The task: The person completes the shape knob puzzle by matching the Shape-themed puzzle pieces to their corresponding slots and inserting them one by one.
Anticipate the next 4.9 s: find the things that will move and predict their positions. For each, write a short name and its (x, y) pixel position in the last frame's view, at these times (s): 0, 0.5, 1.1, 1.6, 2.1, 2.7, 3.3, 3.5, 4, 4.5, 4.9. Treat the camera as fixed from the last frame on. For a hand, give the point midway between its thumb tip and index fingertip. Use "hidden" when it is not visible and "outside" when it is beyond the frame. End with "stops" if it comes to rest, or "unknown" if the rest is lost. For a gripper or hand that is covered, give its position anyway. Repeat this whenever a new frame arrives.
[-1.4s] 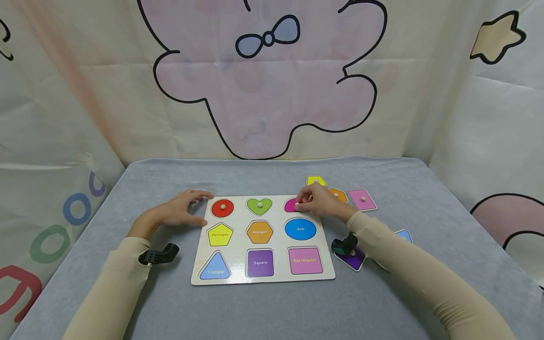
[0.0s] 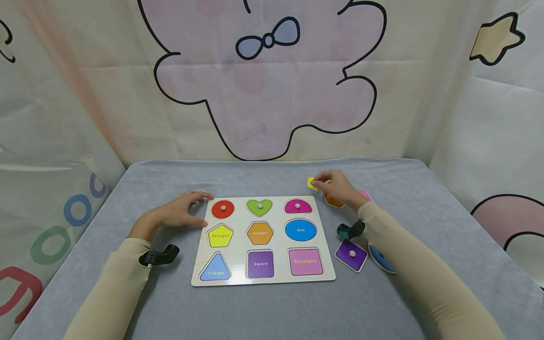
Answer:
yellow pentagon puzzle piece: (315, 183) (316, 184) (316, 183) (316, 183) (314, 182) (308, 183) (301, 188) (298, 189) (292, 192) (285, 193) (278, 197)
right hand: (316, 184) (319, 179) (321, 182) (321, 183) (320, 181) (313, 183) (305, 187) (302, 189) (296, 192) (288, 195) (282, 197)

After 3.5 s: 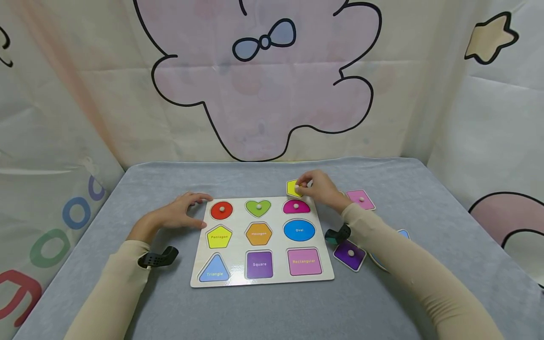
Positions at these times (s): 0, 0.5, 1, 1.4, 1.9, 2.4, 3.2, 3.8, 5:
yellow pentagon puzzle piece: (296, 189) (290, 192) (283, 194) (276, 197) (270, 201) (263, 206) (249, 212) (237, 222) (217, 236)
right hand: (300, 189) (294, 192) (286, 195) (280, 198) (274, 202) (267, 208) (251, 214) (239, 223) (218, 238)

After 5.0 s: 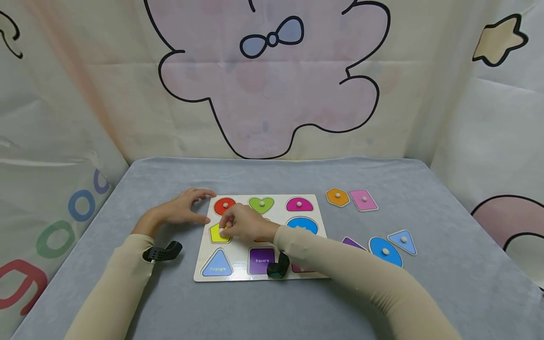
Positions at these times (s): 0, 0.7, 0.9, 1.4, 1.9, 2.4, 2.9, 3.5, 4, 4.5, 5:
right hand: (222, 235) (224, 229) (227, 223) (239, 219) (256, 214) (278, 202) (308, 181) (338, 188) (344, 195) stops

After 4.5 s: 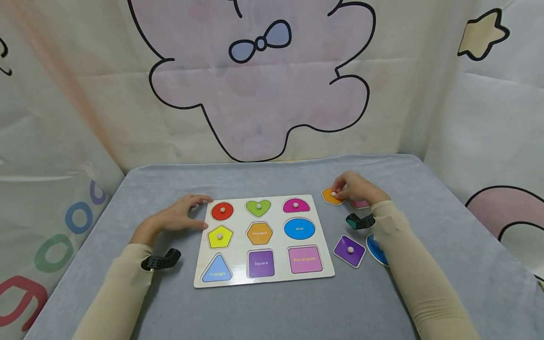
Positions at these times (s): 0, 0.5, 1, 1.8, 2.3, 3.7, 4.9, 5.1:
orange hexagon puzzle piece: (334, 195) (332, 195) (327, 189) (311, 191) (300, 193) (261, 226) (259, 231) (258, 231)
right hand: (338, 196) (337, 195) (333, 189) (316, 191) (305, 194) (265, 226) (262, 232) (262, 232)

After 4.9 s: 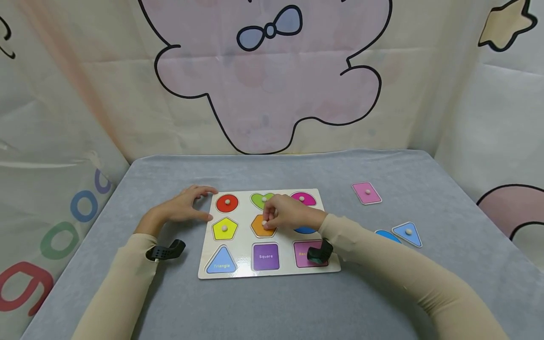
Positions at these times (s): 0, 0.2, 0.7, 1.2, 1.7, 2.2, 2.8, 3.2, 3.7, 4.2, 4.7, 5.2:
blue oval puzzle piece: (388, 237) (388, 237) (388, 237) (388, 237) (388, 237) (388, 237) (388, 237) (388, 237) (388, 237) (388, 237) (396, 247) (393, 244)
right hand: (268, 227) (268, 227) (267, 227) (268, 222) (282, 212) (308, 206) (337, 210) (356, 220) (373, 232) (393, 243) (396, 248) (394, 243)

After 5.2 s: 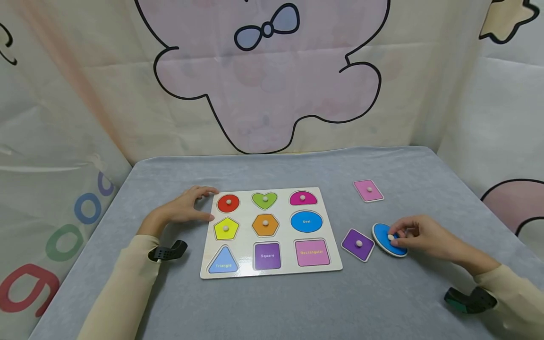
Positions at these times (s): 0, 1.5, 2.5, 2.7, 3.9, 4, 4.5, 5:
blue oval puzzle piece: (389, 240) (333, 208) (309, 207) (306, 209) (305, 216) (305, 216) (305, 221) (304, 221)
right hand: (396, 240) (339, 209) (314, 208) (311, 210) (311, 217) (311, 218) (311, 223) (309, 223)

